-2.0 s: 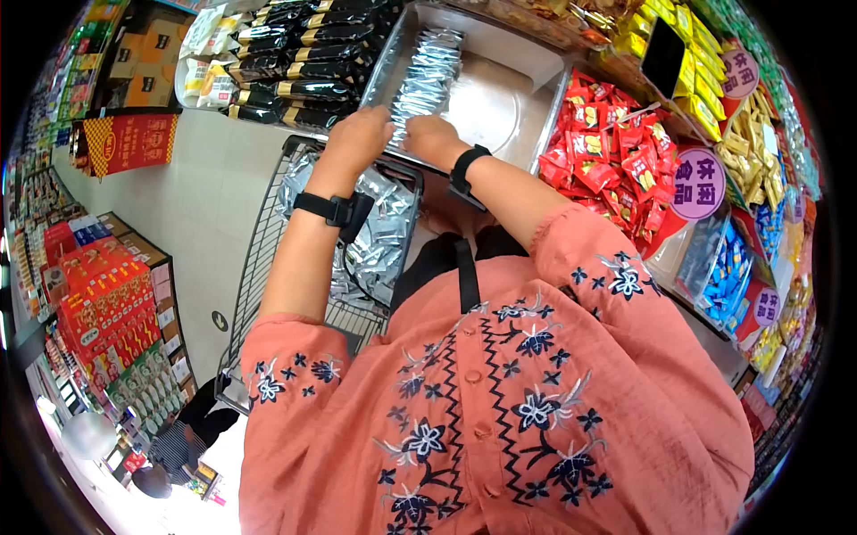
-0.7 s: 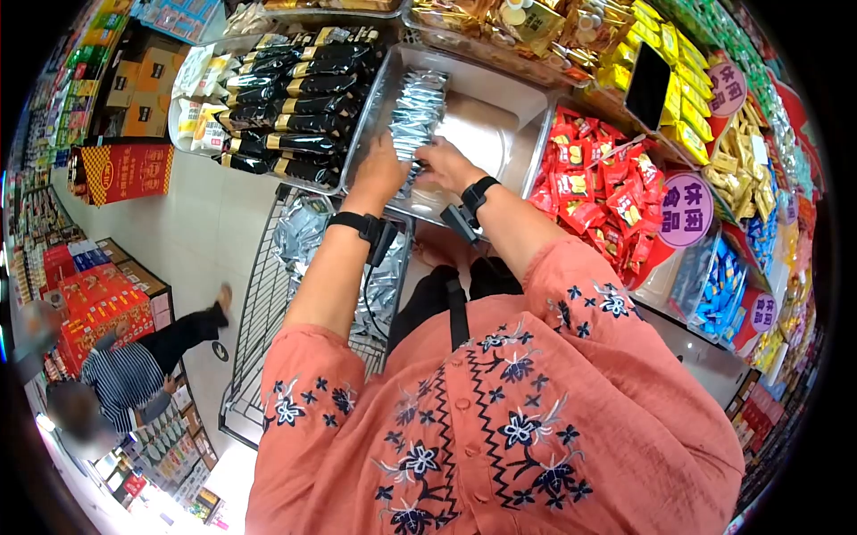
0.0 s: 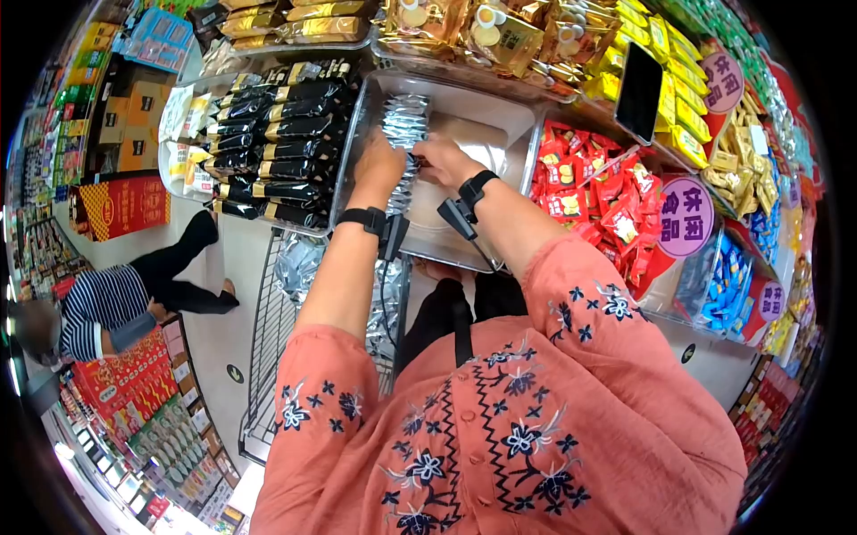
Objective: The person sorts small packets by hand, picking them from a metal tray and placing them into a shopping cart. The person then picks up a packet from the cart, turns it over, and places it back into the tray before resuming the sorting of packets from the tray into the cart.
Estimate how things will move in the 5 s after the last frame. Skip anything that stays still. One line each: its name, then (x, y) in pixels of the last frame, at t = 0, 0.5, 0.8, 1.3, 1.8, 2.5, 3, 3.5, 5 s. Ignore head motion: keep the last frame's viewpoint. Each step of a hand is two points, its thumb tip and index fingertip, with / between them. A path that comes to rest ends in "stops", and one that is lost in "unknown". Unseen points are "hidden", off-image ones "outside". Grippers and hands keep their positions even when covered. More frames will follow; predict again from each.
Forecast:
left hand: (400, 148)/(379, 130) (398, 154)/(371, 132) (395, 184)/(369, 166) (381, 183)/(367, 164) (373, 199)/(368, 195) (371, 192)/(365, 185) (376, 226)/(369, 230) (380, 222)/(374, 224) (340, 322)/(339, 316)
right hand: (412, 149)/(408, 141) (413, 147)/(412, 148) (406, 177)/(413, 187) (398, 181)/(391, 183) (393, 199)/(396, 204) (387, 200)/(388, 199) (390, 227)/(399, 222) (391, 218)/(401, 219) (411, 140)/(414, 139)

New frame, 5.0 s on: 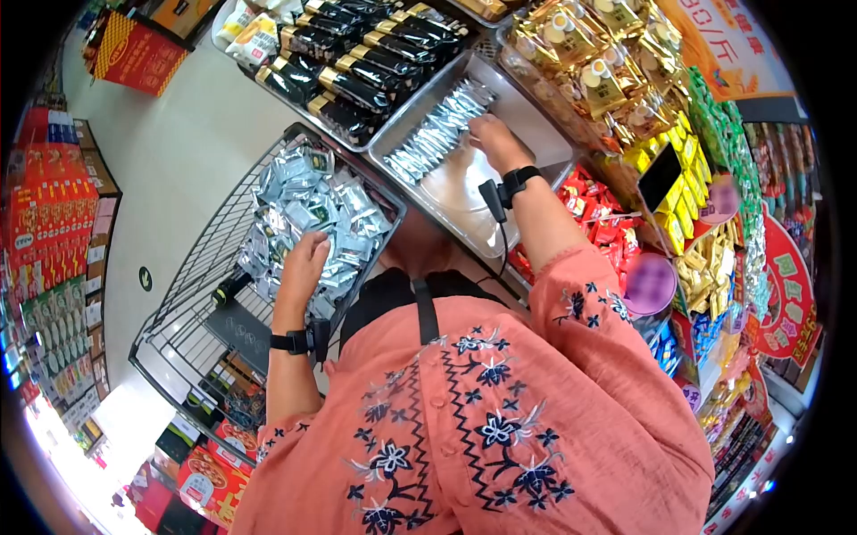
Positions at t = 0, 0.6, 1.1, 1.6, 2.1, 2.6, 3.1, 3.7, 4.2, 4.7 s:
silver snack packet with green label: hidden hidden hidden (301, 218) (329, 212) (333, 208) (327, 199) (361, 180) (377, 198) (357, 210)
left hand: (325, 243)/(323, 238) (304, 225)/(299, 227) (305, 216)/(284, 223) (301, 227)/(302, 226) (286, 221)/(295, 215) (303, 208)/(312, 204) (307, 204)/(313, 201) (343, 183)/(343, 171) (358, 182)/(364, 171) (336, 197)/(341, 188)
right hand: (470, 118)/(468, 120) (367, 179)/(363, 189) (356, 220)/(354, 222) (317, 217)/(317, 207) (329, 198)/(314, 212) (336, 198)/(323, 207) (347, 177)/(340, 175) (379, 177)/(376, 166) (439, 141)/(429, 135) (431, 133)/(428, 115)

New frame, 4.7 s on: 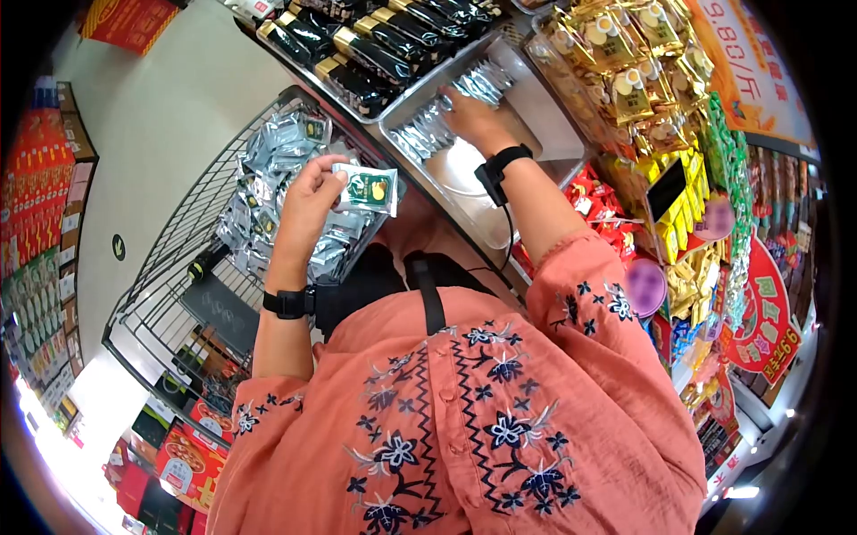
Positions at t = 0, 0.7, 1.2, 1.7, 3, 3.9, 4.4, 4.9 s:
silver snack packet with green label: (366, 190) (364, 190) (370, 161) hidden hidden (443, 105) (506, 110) (519, 120)
left hand: (344, 174)/(349, 163) (344, 176)/(348, 164) (350, 160)/(351, 150) (449, 93)/(448, 85) (443, 99)/(445, 96) (443, 114)/(434, 109) (507, 107)/(506, 101) (526, 105)/(527, 105)
right hand: (445, 111)/(442, 92) (447, 111)/(439, 91) (441, 118)/(433, 122) (470, 137)/(466, 142) (472, 141)/(467, 140) (478, 112)/(475, 101) (501, 123)/(494, 119) (521, 131)/(518, 124)

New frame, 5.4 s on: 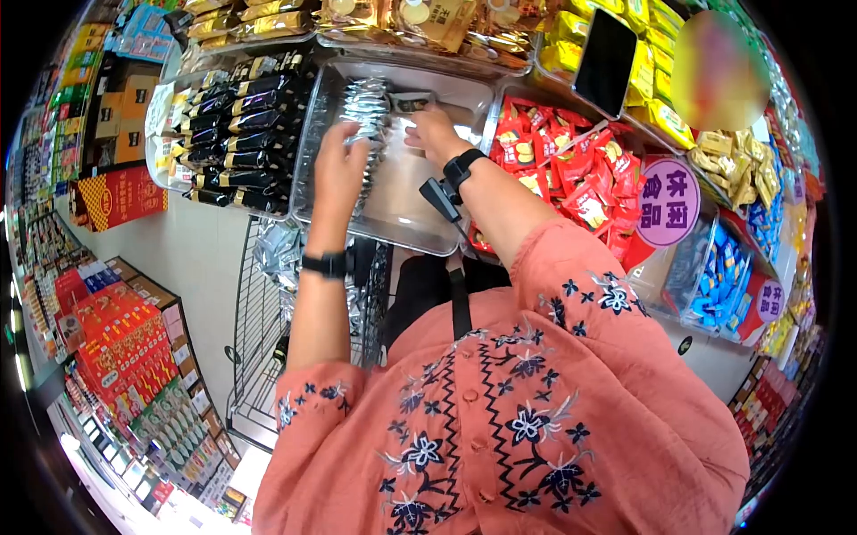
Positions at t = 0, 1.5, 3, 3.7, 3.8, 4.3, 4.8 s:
silver snack packet with green label: (412, 102) (412, 102) (412, 102) (412, 102) (412, 102) (416, 122) (356, 185)
left hand: (361, 141)/(355, 128) (266, 272)/(262, 269) (278, 282)/(287, 271) (283, 282)/(292, 275) (284, 284)/(292, 278) (283, 293)/(292, 288) (278, 273)/(288, 260)
right hand: (410, 115)/(414, 109) (303, 266)/(309, 268) (291, 255)/(298, 254) (367, 131)/(369, 128) (384, 112)/(385, 102) (408, 114)/(413, 101) (359, 161)/(366, 161)

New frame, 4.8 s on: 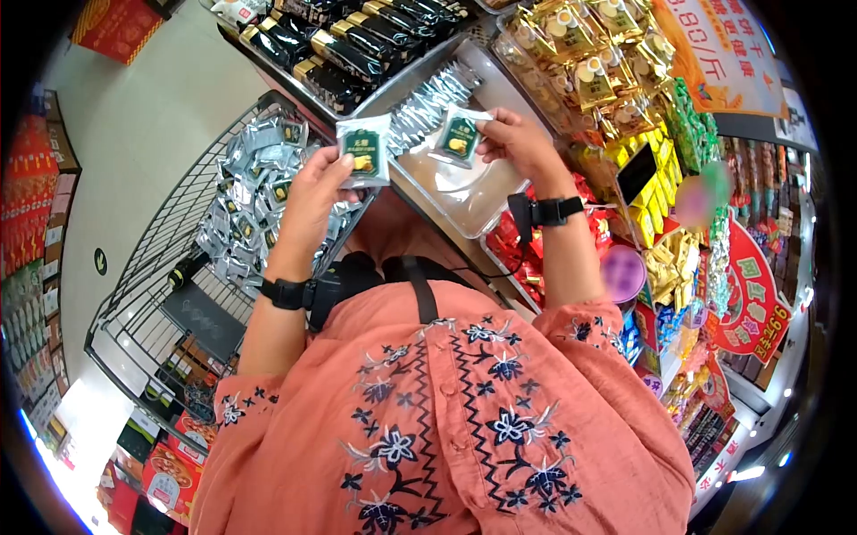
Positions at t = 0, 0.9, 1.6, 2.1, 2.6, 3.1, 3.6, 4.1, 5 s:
silver snack packet with green label: (459, 136) (404, 174) (445, 144) (428, 164) (430, 163) (430, 163) (430, 163) (430, 163) hidden
silver snack packet with green label: (363, 151) (403, 177) (445, 144) (428, 164) (430, 163) (430, 163) (430, 163) (430, 163) hidden
silver snack packet with green label: hidden hidden hidden hidden hidden (321, 179) (307, 186) (319, 183) (439, 164)
left hand: (349, 157)/(357, 153) (390, 165)/(390, 152) (329, 153)/(334, 152) (312, 173)/(316, 175) (325, 177)/(308, 177) (308, 182)/(307, 189) (277, 190)/(296, 198) (302, 200)/(308, 201) (316, 211)/(326, 217)
right hand: (482, 122)/(481, 126) (425, 153)/(420, 151) (457, 131)/(456, 137) (439, 160)/(444, 159) (451, 146)/(460, 140) (357, 186)/(333, 153) (313, 181)/(313, 187) (332, 169)/(327, 174) (455, 153)/(450, 152)

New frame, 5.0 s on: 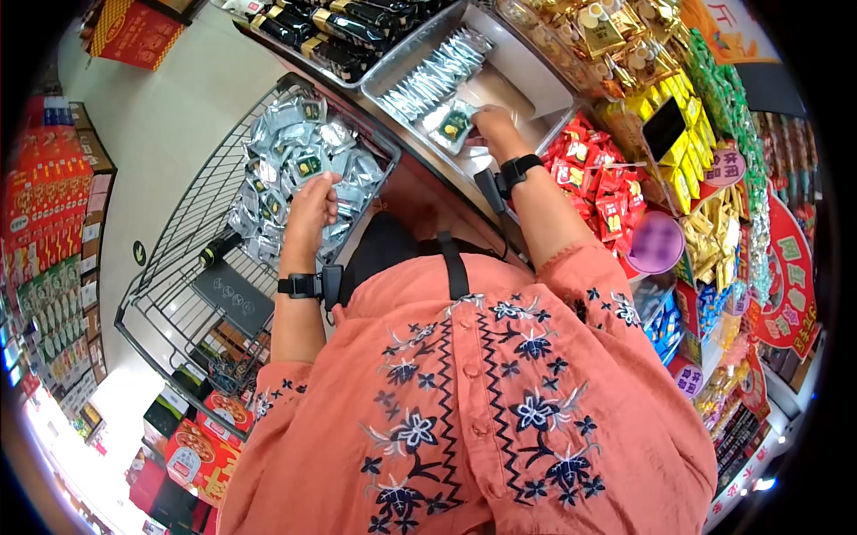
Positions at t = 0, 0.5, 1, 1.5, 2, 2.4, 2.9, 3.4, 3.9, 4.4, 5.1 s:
silver snack packet with green label: hidden hidden hidden (330, 161) (329, 150) (347, 156) (390, 140) (458, 101) (451, 135) (446, 132) (436, 127)
left hand: (328, 174)/(340, 180) (332, 189)/(327, 188) (354, 177)/(337, 165) (328, 168)/(327, 168) (327, 159)/(332, 150) (333, 158)/(343, 159) (320, 153)/(331, 160) (310, 159)/(315, 164) (306, 161)/(305, 162) (312, 169)/(295, 159) (311, 158)/(315, 157)
right hand: (471, 115)/(466, 115) (451, 91)/(445, 82) (397, 160)/(391, 159) (371, 154)/(367, 157) (340, 133)/(339, 131) (356, 137)/(358, 146) (403, 122)/(406, 126) (478, 91)/(474, 87) (471, 126)/(478, 124) (388, 104)/(382, 104) (328, 138)/(331, 139)

